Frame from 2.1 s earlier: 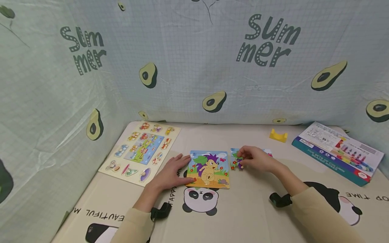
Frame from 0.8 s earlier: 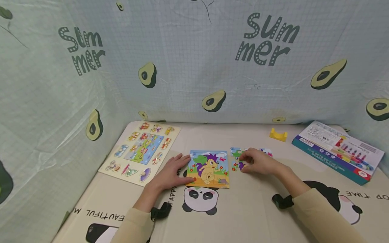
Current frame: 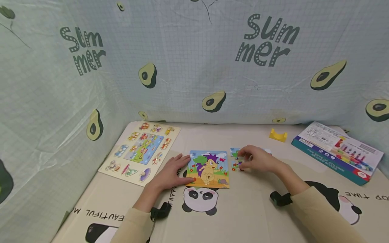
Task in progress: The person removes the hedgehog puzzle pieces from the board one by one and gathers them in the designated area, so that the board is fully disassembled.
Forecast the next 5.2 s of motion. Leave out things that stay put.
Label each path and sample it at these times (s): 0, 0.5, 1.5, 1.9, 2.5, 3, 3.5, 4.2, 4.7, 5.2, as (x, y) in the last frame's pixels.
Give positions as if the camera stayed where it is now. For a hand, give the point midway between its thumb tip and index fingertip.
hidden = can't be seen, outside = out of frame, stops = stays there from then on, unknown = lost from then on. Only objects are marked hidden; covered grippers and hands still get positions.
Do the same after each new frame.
jigsaw piece with hedgehog face and chest: (208, 168) (208, 168) (207, 168) (207, 167) (208, 165) (208, 163) (217, 159) (244, 162) (254, 165) (255, 165)
right hand: (236, 162) (219, 157) (203, 165) (203, 167) (203, 162) (202, 159) (212, 154) (240, 156) (249, 158) (250, 160)

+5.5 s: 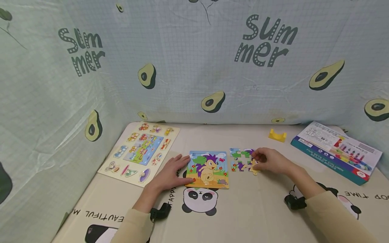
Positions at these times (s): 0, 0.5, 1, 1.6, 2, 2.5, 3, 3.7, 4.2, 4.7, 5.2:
right hand: (250, 162) (249, 164) (250, 163) (235, 159) (219, 163) (214, 168) (214, 169) (214, 166) stops

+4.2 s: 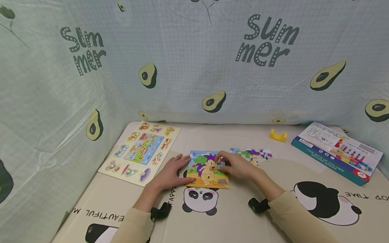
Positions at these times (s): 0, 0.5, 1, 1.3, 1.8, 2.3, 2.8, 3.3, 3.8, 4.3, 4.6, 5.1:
jigsaw piece with hedgehog nose and flowers: (220, 165) (220, 165) (219, 165) (223, 161) (240, 160) (260, 161) (268, 164) (268, 165) stops
right hand: (214, 165) (214, 165) (215, 164) (220, 161) (238, 157) (255, 158) (264, 161) (264, 163) (263, 166) (264, 166) (261, 160) (241, 155)

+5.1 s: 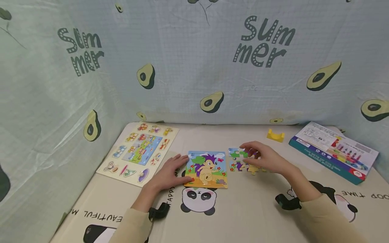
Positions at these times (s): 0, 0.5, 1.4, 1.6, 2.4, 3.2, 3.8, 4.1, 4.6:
right hand: (239, 154) (216, 158) (195, 168) (194, 170) (194, 175) (194, 177) (193, 175) stops

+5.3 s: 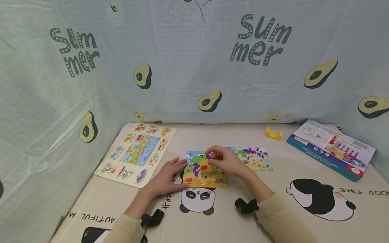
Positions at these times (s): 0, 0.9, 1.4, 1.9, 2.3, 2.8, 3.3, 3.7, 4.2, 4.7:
corner jigsaw piece with red apple: (207, 165) (235, 175) (237, 179) stops
right hand: (204, 158) (232, 169) (234, 173) (233, 177) (232, 180) (229, 176) (214, 170) (204, 173) (203, 177) (204, 179)

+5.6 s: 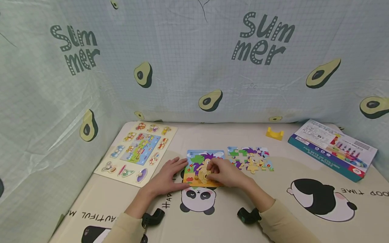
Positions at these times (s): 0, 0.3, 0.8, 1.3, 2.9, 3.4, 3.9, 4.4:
jigsaw piece with hedgehog belly and feet: (205, 176) (205, 176) (206, 175) (217, 167) (244, 178) (250, 178) (255, 180) (256, 180)
right hand: (205, 174) (206, 174) (206, 171) (218, 163) (245, 174) (251, 175) (255, 177) (255, 178)

